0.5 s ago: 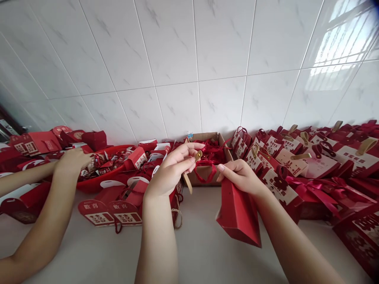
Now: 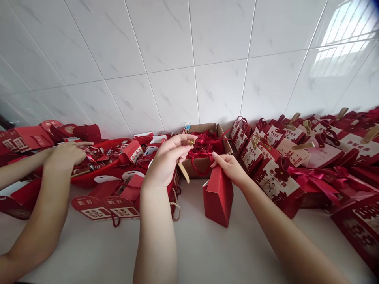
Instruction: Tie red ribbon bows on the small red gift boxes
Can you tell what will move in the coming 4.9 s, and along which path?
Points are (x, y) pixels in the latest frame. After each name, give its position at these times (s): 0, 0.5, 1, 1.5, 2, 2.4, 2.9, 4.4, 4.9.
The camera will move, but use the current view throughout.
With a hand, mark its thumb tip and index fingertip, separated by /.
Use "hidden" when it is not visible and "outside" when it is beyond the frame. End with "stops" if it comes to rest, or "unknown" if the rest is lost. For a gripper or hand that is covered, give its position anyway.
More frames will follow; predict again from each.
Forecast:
small red gift box with window: (218, 197) (227, 198) (231, 200) (230, 202) (231, 198) (235, 197) (239, 186) (239, 190) (239, 190)
tan leather handle strap: (184, 171) (190, 171) (194, 185) (196, 193) (202, 208) (202, 208) (202, 208) (202, 208) (214, 208)
left hand: (191, 147)/(198, 140) (198, 146)/(201, 152) (208, 170)/(206, 173) (211, 183)/(208, 181) (213, 184)/(214, 177) (226, 185)/(222, 180) (221, 157)/(218, 153) (208, 188)/(207, 182) unknown
right hand: (212, 154)/(211, 169) (218, 152)/(221, 174) (215, 152)/(211, 166) (226, 207)/(222, 176) (251, 199)/(238, 175) (256, 188)/(247, 179) (256, 157)/(248, 149) (249, 176)/(250, 178) (249, 176)/(249, 177)

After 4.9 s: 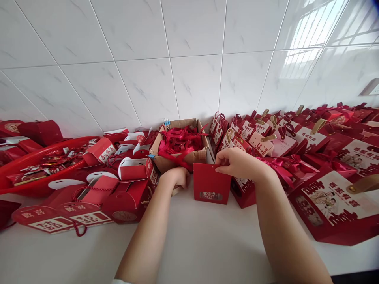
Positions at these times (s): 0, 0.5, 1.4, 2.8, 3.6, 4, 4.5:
small red gift box with window: (211, 184) (210, 187) (209, 198) (214, 182) (211, 183) (208, 182) (207, 181)
tan leather handle strap: (174, 204) (179, 196) hidden (182, 205) (177, 199) (171, 195) (165, 192)
right hand: (220, 169)/(220, 171) (210, 161)/(204, 160) (202, 195)/(196, 198) (222, 168)/(208, 162) (208, 164)/(202, 163) (219, 178)/(202, 157) (216, 179)/(200, 170)

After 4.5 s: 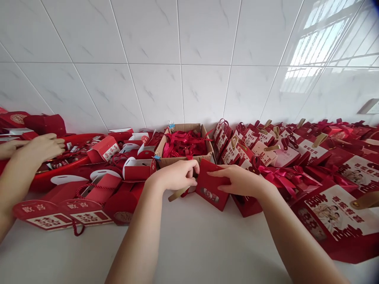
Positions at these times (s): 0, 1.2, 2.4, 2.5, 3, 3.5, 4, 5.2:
small red gift box with window: (213, 186) (215, 193) (213, 186) (213, 187) (210, 187) (209, 186) (206, 184) (217, 226)
tan leather handle strap: (178, 193) (200, 189) (201, 188) (200, 187) (199, 182) (198, 182) (202, 165) (193, 173)
left hand: (198, 181)/(198, 176) (207, 178)/(210, 181) (211, 178)/(205, 176) (209, 177)/(205, 174) (204, 167)/(206, 168) (203, 169)/(205, 166) (202, 168)/(205, 166) (181, 149)/(175, 148)
right hand: (222, 185)/(206, 175) (221, 190)/(216, 198) (213, 174)/(216, 175) (213, 173)/(215, 173) (211, 168)/(206, 170) (208, 165)/(209, 163) (206, 165)/(208, 169) (212, 194)/(229, 201)

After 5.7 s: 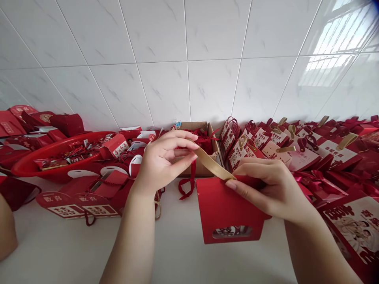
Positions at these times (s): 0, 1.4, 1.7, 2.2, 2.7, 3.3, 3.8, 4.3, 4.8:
small red gift box with window: (228, 211) (234, 184) (234, 185) (233, 185) (235, 184) (242, 168) (249, 162) (249, 167) (243, 168)
tan leather handle strap: (211, 165) (211, 207) (211, 213) (210, 218) (216, 220) (220, 201) (222, 204) (224, 210) (227, 194)
left hand: (195, 156)/(199, 151) (231, 202)/(231, 202) (232, 210)/(233, 209) (232, 214)/(235, 216) (229, 224)/(247, 217) (239, 191)/(247, 191) (244, 195)/(249, 196) (248, 202)/(252, 200) (241, 193)/(256, 176)
right hand: (230, 184)/(236, 191) (243, 211)/(239, 208) (246, 217)/(240, 214) (248, 224)/(241, 220) (251, 219)/(245, 216) (248, 192)/(254, 180) (257, 190)/(259, 192) (256, 194)/(256, 193) (253, 192)/(261, 197)

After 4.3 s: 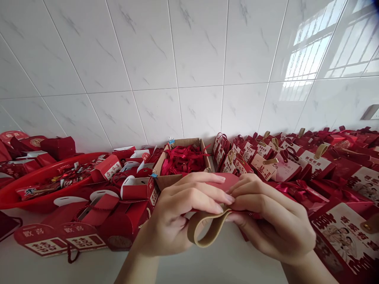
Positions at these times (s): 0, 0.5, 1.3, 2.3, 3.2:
small red gift box with window: (224, 188) (220, 188) (214, 180) (193, 230) (167, 185)
tan leather handle strap: (203, 230) (207, 214) (203, 216) (160, 215) (110, 151)
left hand: (225, 220)/(224, 218) (221, 212)/(227, 196) (212, 208)/(218, 202) (177, 218)/(181, 212) (132, 158)/(117, 145)
right hand: (231, 211)/(228, 212) (229, 210)/(233, 214) (227, 205)/(228, 206) (193, 255)/(195, 242) (192, 242)/(200, 173)

